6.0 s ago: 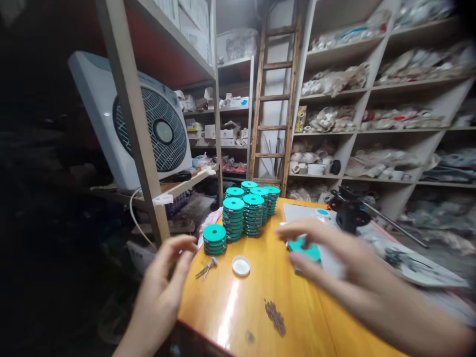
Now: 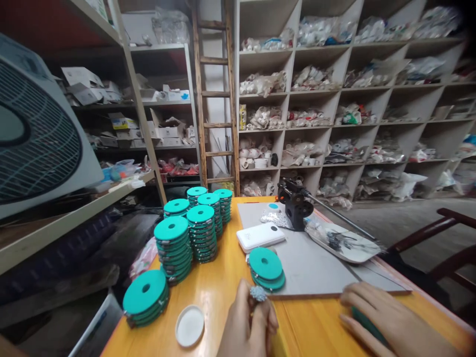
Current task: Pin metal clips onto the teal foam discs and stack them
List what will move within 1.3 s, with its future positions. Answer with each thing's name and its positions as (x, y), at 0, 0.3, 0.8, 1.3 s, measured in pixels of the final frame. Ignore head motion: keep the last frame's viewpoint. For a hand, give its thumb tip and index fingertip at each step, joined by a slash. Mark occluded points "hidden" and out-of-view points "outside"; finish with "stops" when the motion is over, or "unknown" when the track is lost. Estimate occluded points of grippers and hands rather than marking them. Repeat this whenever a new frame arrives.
bunch of grey-headed metal pins: (258, 295) (263, 339) (259, 320) (255, 303)
teal foam disc: (370, 325) (375, 314) stops
teal foam disc: (145, 290) (145, 290) (163, 286) (309, 319)
left hand: (263, 292)/(264, 315) (248, 262)/(254, 278) (202, 270)/(206, 270) (280, 314)/(277, 309)
right hand: (350, 318)/(339, 305) (231, 267)/(214, 268) (162, 319)/(159, 291) (306, 344)/(295, 315)

